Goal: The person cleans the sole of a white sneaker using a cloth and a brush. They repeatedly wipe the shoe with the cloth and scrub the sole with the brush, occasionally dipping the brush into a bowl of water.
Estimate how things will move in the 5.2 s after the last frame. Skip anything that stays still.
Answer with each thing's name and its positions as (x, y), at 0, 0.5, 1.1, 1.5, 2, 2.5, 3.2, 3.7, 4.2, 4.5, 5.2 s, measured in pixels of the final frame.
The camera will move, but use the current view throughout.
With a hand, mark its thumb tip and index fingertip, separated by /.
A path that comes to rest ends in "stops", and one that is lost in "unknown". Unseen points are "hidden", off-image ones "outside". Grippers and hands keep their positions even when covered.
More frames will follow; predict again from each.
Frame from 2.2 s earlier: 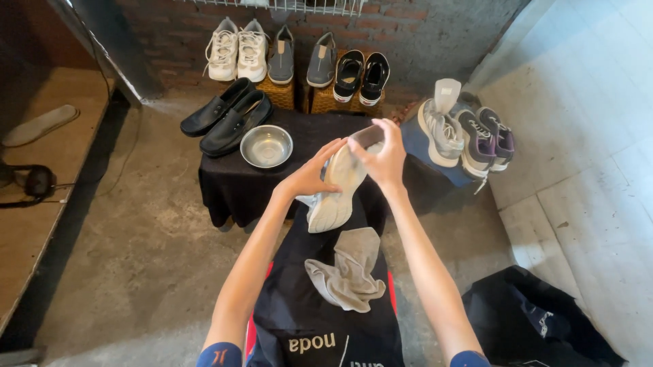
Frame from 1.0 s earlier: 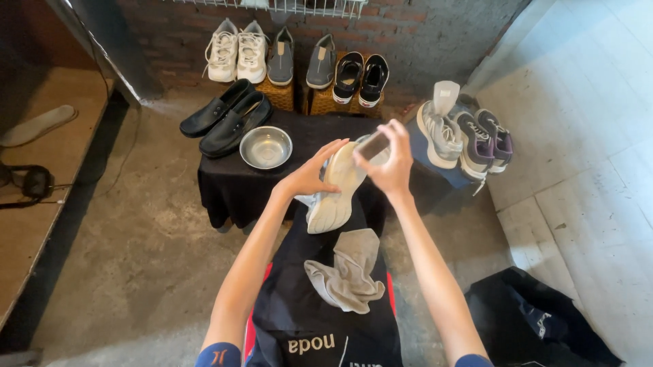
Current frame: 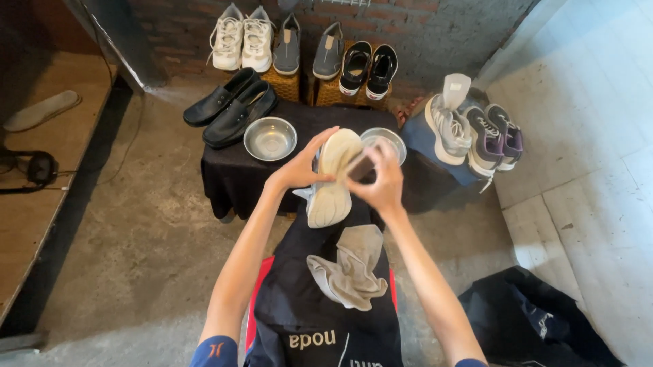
brown scrub brush: (360, 167) (352, 185) (367, 156) (352, 175) (360, 163) (360, 154) (338, 198) (342, 189) (345, 175) (339, 195) (361, 155)
left hand: (337, 183)/(339, 127) (338, 180)/(343, 127) (343, 181)/(351, 132) (338, 176)/(346, 127) stops
right hand: (340, 173)/(364, 148) (336, 198)/(346, 168) (346, 170)/(367, 134) (341, 190)/(345, 153) (343, 182)/(358, 140) (340, 172)/(365, 128) (326, 219)/(330, 179) (336, 208)/(338, 167) (335, 197)/(344, 150) (325, 217)/(335, 171) (338, 167)/(370, 130)

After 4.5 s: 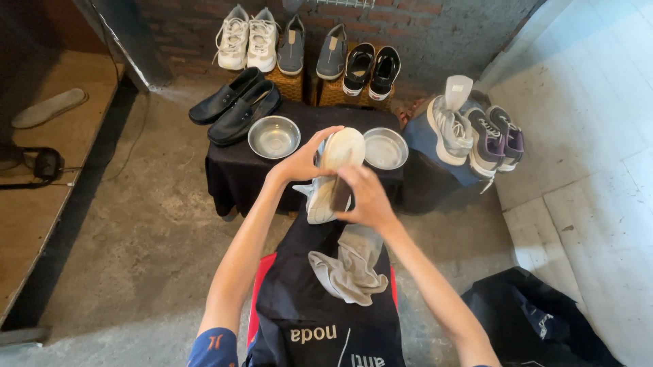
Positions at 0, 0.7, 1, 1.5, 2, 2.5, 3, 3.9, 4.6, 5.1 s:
brown scrub brush: (342, 193) (364, 154) (351, 162) (360, 148) (355, 151) (342, 169) (331, 186) (347, 168) (332, 190) (341, 181)
left hand: (336, 175)/(344, 127) (339, 175)/(348, 129) (334, 175)/(347, 129) (344, 156)/(349, 131) (338, 148)/(345, 129) (338, 145)/(347, 131) (334, 144)/(342, 129) (339, 146)/(346, 131) (334, 146)/(343, 130) (338, 150)/(346, 131)
right hand: (327, 214)/(338, 169) (341, 165)/(373, 129) (331, 179)/(356, 139) (342, 167)/(366, 127) (335, 164)/(362, 130) (319, 176)/(352, 147) (314, 204)/(335, 170) (326, 181)/(350, 148) (320, 213)/(325, 175) (327, 201)/(338, 161)

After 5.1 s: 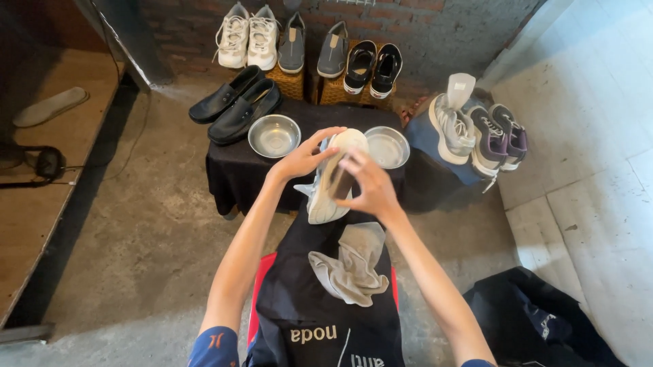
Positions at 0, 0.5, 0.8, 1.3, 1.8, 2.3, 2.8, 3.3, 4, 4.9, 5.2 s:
brown scrub brush: (342, 180) (360, 157) (345, 177) (366, 158) (373, 153) (354, 174) (354, 177) (365, 162) (361, 167) (370, 149) (374, 137)
left hand: (338, 149)/(346, 130) (341, 150)/(348, 130) (340, 150)/(347, 130) (345, 153)/(353, 132) (345, 155)/(351, 134) (346, 157)/(352, 134) (343, 157)/(349, 134) (341, 157)/(347, 134) (342, 156)/(347, 132) (348, 157)/(354, 134) (347, 162)/(354, 136)
right hand: (327, 201)/(338, 161) (339, 173)/(364, 136) (328, 194)/(343, 158) (344, 171)/(373, 139) (351, 162)/(384, 134) (333, 188)/(359, 154) (337, 193)/(357, 158) (344, 172)/(373, 143) (339, 176)/(369, 147) (348, 155)/(381, 128) (352, 141)/(382, 118)

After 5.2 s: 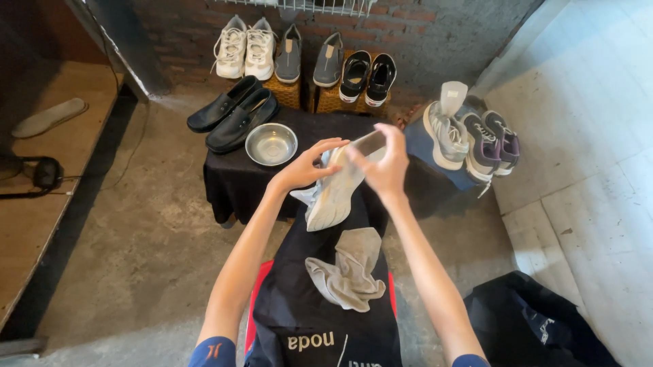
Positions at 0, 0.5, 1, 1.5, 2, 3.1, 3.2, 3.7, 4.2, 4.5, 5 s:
brown scrub brush: (368, 144) (350, 150) (370, 146) (350, 174) (343, 183) (347, 168) (341, 182) (334, 187) (337, 185) (337, 184) (362, 150)
left hand: (342, 168)/(349, 142) (339, 175)/(346, 136) (342, 173)/(351, 141) (336, 170)/(347, 142) (335, 157)/(345, 142) (336, 159)/(341, 140) (336, 159)/(340, 139) (332, 158)/(339, 141) (328, 158)/(336, 142) (330, 158)/(337, 143) (335, 163)/(340, 145)
right hand: (347, 148)/(376, 125) (332, 163)/(356, 128) (348, 152)/(377, 128) (330, 191)/(349, 153) (327, 201)/(339, 162) (327, 174)/(358, 149) (319, 189)/(348, 164) (319, 203)/(340, 168) (321, 199)/(332, 163) (324, 198)/(333, 164) (343, 161)/(370, 129)

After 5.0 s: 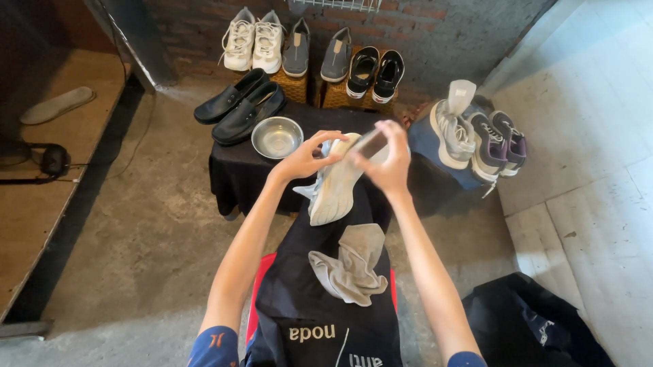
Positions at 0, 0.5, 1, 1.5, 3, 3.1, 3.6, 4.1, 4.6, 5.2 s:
brown scrub brush: (368, 145) (370, 144) (379, 143) (375, 141) (346, 194) (359, 169) (345, 196) (348, 181) (365, 157) (374, 144)
right hand: (349, 155)/(378, 124) (350, 149)/(380, 125) (359, 147)/(392, 126) (356, 144)/(389, 124) (333, 215)/(341, 175) (344, 185)/(357, 147) (331, 215)/(341, 181) (329, 199)/(348, 160) (349, 176)/(366, 136) (353, 151)/(384, 124)

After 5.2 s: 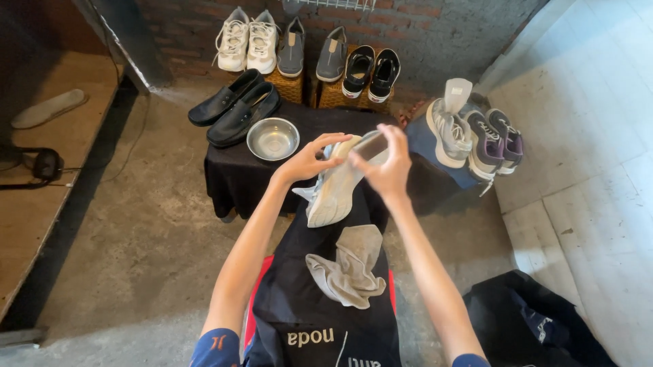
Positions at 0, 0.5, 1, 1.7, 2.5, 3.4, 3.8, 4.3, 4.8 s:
brown scrub brush: (369, 147) (359, 186) (373, 153) (347, 186) (340, 196) (358, 160) (354, 169) (338, 195) (335, 211)
left hand: (345, 161)/(351, 137) (342, 161)/(350, 137) (338, 159)/(345, 137) (330, 155)/(334, 131) (331, 150)/(336, 126) (338, 152)/(343, 129) (338, 154)/(343, 130) (332, 150)/(337, 126) (332, 151)/(337, 126)
right hand: (348, 154)/(379, 126) (339, 195)/(369, 169) (353, 155)/(388, 135) (330, 194)/(356, 166) (331, 217)/(333, 182) (338, 173)/(360, 139) (335, 182)/(349, 146) (329, 216)/(332, 179) (326, 230)/(325, 199)

